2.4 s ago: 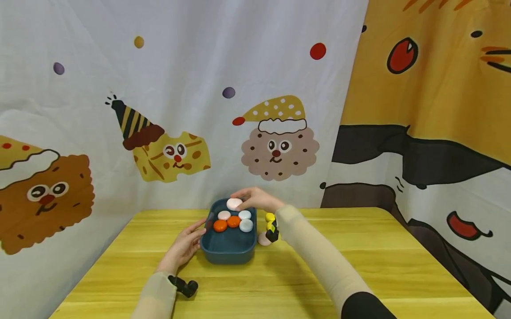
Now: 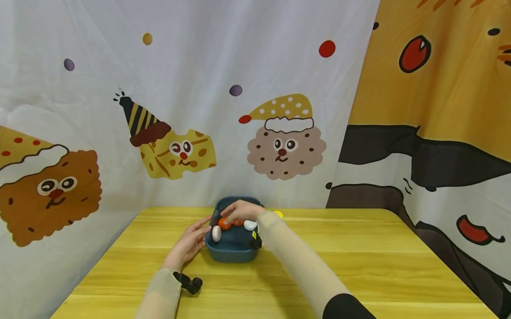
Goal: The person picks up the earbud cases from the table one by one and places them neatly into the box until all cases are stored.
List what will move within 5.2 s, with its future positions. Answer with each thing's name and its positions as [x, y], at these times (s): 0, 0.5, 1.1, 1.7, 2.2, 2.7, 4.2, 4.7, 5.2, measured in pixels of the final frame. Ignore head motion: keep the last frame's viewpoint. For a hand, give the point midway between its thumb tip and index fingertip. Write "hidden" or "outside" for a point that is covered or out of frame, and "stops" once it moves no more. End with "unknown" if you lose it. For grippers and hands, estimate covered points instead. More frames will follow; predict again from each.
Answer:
right hand: [223, 220] [223, 220] [215, 226] [215, 228] [222, 222] [245, 199] [267, 235] [265, 242] [266, 242]

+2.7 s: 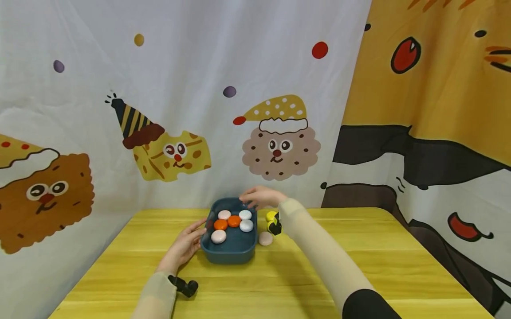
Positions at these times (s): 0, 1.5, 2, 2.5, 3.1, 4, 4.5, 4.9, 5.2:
pink earbud case: [266, 238] [266, 238] [264, 239] [265, 240] [269, 229] [272, 213] [274, 205] [273, 202] [272, 200]
right hand: [240, 200] [263, 236] [261, 243] [262, 243] [267, 231] [270, 217] [271, 207] [271, 204] [270, 201]

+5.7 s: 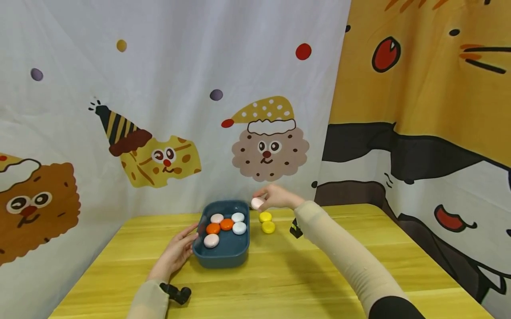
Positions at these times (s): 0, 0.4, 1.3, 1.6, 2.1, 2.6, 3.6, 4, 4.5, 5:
pink earbud case: [258, 204] [252, 206] [239, 211] [236, 214] [229, 216] [224, 218] [223, 215] [223, 214] [220, 211] [222, 216]
right hand: [256, 206] [250, 208] [236, 214] [233, 216] [226, 219] [222, 220] [219, 218] [221, 216] [218, 212] [219, 218]

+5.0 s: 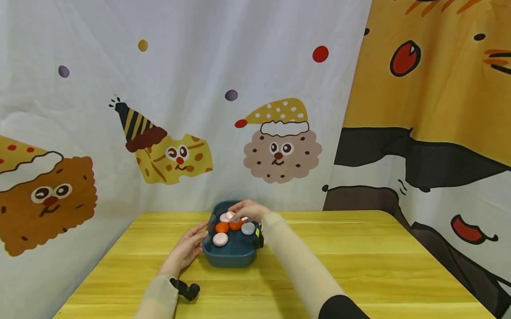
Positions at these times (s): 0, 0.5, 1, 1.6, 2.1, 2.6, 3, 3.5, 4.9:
pink earbud case: [232, 215] [236, 234] stops
right hand: [229, 217] [231, 215] [243, 203] [268, 206] [277, 215] [278, 222] [275, 226] [275, 231] [279, 224]

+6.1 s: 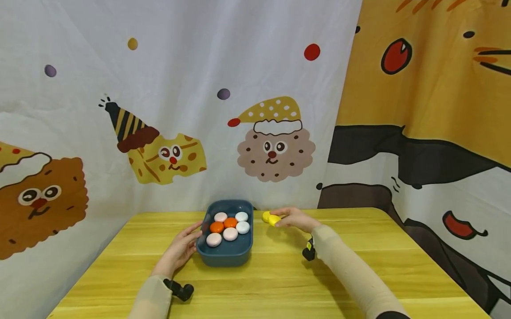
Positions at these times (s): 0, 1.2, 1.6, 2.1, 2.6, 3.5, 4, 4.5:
yellow earbud case: [275, 220] [263, 212] [255, 214] [247, 216] [236, 222] [218, 231] [214, 235] [212, 243]
right hand: [273, 220] [261, 213] [253, 215] [244, 217] [233, 224] [216, 234] [211, 238] [209, 246]

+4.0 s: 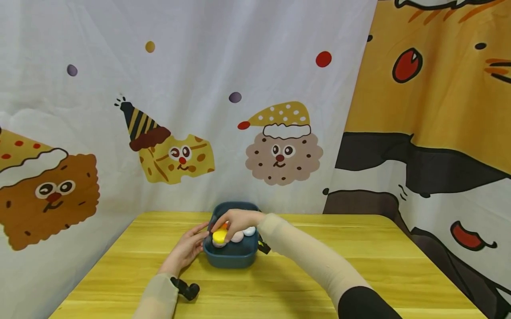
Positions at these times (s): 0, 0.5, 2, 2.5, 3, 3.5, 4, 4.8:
yellow earbud case: [220, 236] [218, 243] [218, 252] stops
right hand: [218, 239] [216, 246] [256, 208] [271, 210] [273, 215] [273, 217] stops

